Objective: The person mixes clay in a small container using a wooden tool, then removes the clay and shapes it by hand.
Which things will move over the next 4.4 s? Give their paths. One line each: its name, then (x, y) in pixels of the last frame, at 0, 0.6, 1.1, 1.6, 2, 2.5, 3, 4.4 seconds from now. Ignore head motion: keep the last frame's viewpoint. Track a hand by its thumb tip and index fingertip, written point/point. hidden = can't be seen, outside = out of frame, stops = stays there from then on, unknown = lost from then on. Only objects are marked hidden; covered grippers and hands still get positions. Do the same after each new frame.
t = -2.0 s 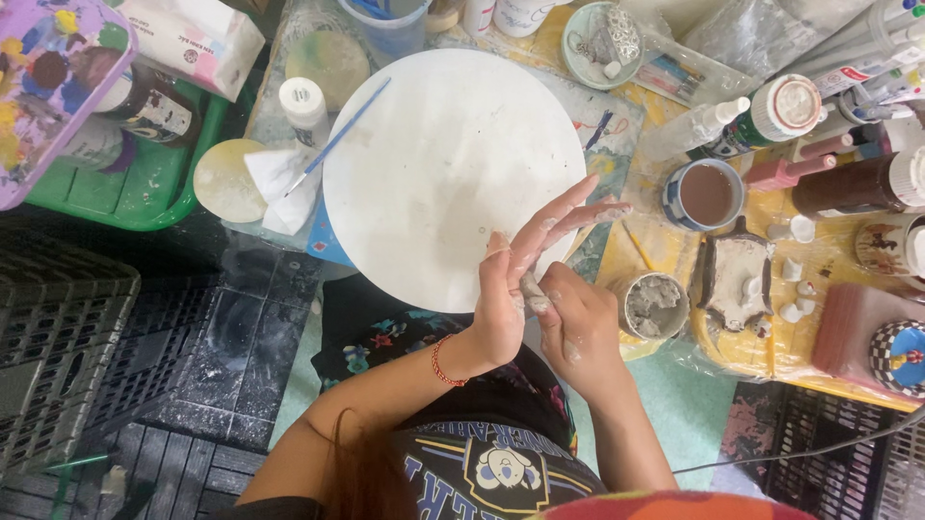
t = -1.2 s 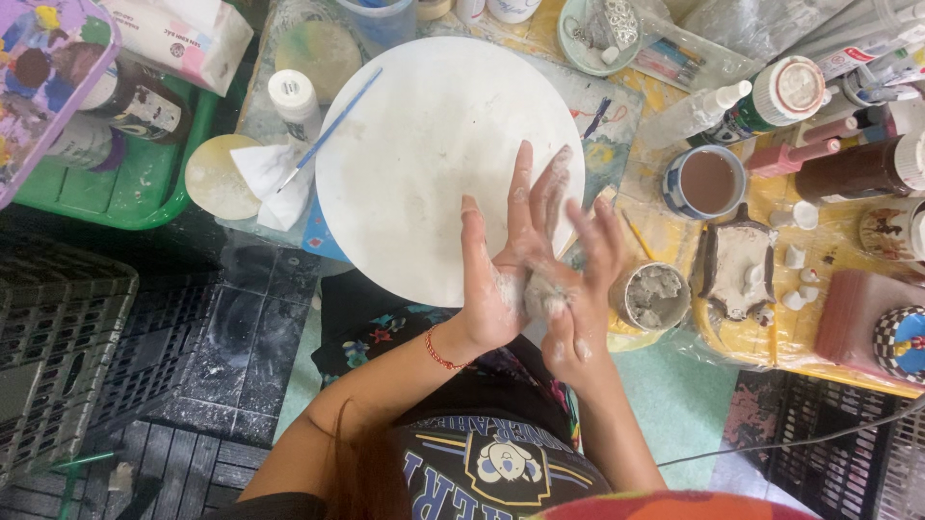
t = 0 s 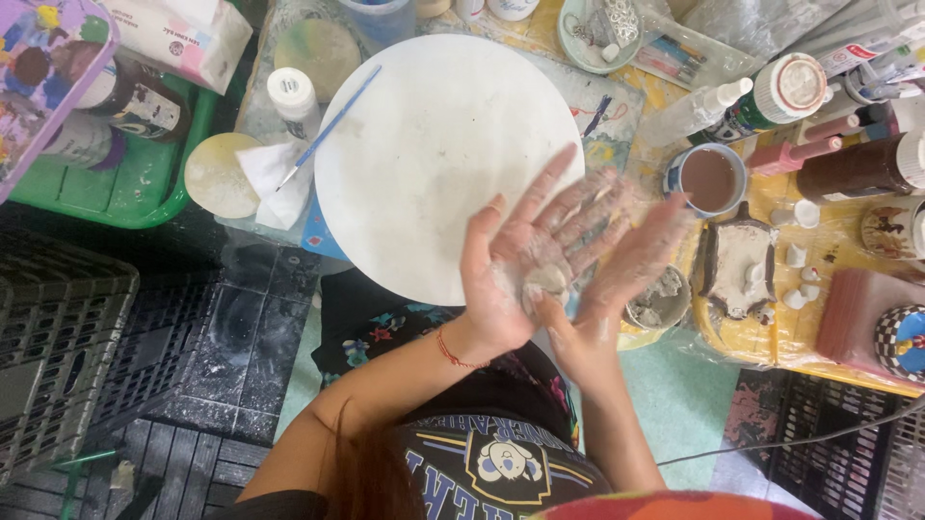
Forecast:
lump of gray clay: (543, 286) (542, 289) (553, 297) (552, 296) (562, 298) (545, 298) (532, 278) (525, 305)
left hand: (495, 198)/(572, 153) (533, 219)/(562, 146) (460, 217)/(591, 170) (517, 221)/(581, 175) (506, 203)/(579, 157) (528, 210)/(601, 167) (475, 200)/(588, 179) (458, 195)/(609, 160)
right hand: (538, 287)/(674, 224) (676, 347)/(675, 207) (553, 298)/(584, 242) (544, 286)/(603, 219) (551, 290)/(583, 283) (547, 322)/(563, 227) (629, 313)/(682, 257) (539, 310)/(553, 263)

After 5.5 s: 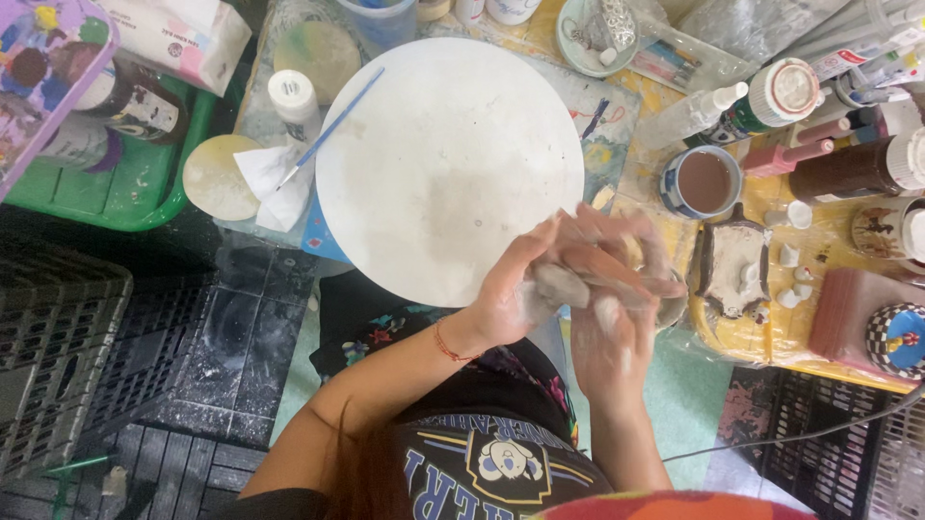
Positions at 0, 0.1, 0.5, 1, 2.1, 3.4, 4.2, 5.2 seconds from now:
lump of gray clay: (559, 286) (563, 289) (554, 294) (554, 295) (556, 290) (594, 291) (558, 290) (554, 289)
left hand: (536, 217)/(622, 237) (532, 215)/(616, 249) (527, 227)/(588, 260) (515, 232)/(591, 272) (463, 212)/(611, 251) (562, 232)/(645, 217) (550, 225)/(646, 197) (545, 212)/(643, 198)
right hand: (605, 294)/(633, 219) (590, 282)/(616, 215) (550, 300)/(561, 269) (551, 297)/(564, 271) (544, 291)/(555, 265) (614, 288)/(708, 223) (555, 294)/(556, 266) (615, 294)/(575, 242)

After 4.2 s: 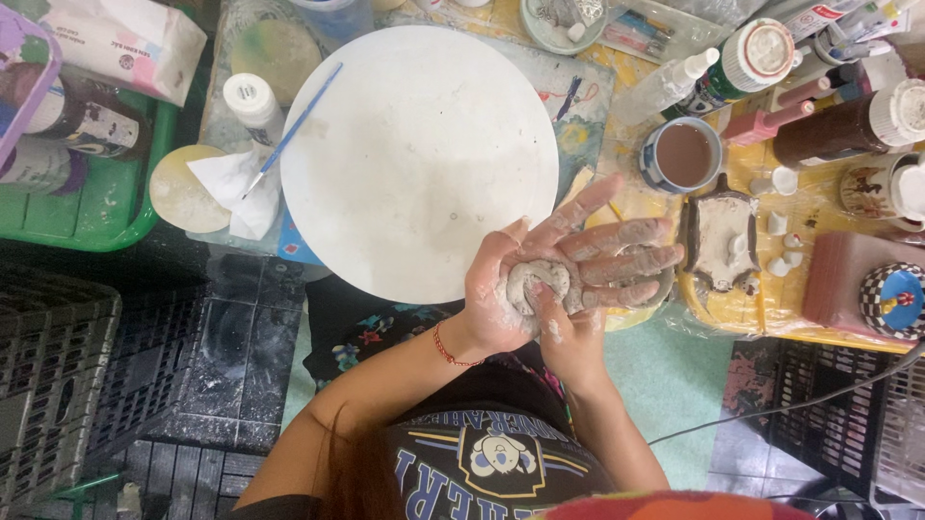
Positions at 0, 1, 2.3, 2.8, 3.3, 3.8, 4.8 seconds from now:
lump of gray clay: (538, 285) (528, 286) (513, 289) (529, 278) (530, 303) (534, 305) (524, 308)
left hand: (518, 220)/(618, 183) (512, 206)/(613, 185) (505, 223)/(569, 183) (504, 204)/(615, 169) (503, 224)/(625, 202) (526, 205)/(606, 178) (487, 213)/(581, 180)
right hand: (539, 287)/(538, 257) (594, 285)/(552, 233) (568, 294)/(544, 248) (537, 282)/(548, 244) (546, 304)/(557, 267) (553, 317)/(578, 237) (522, 305)/(537, 263)

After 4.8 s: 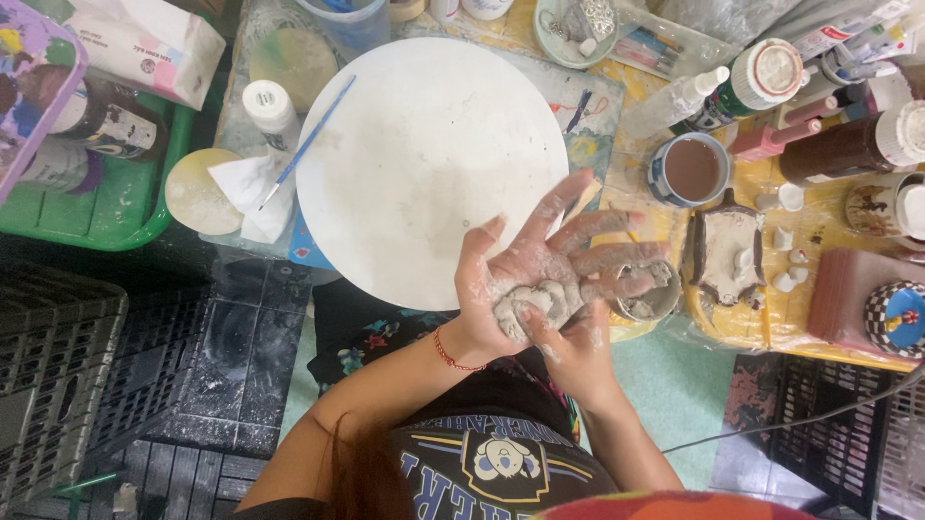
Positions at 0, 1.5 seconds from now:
lump of gray clay: (530, 311) (547, 299)
left hand: (495, 216)/(588, 184) (516, 215)/(586, 210)
right hand: (528, 309)/(543, 267) (550, 310)/(558, 271)

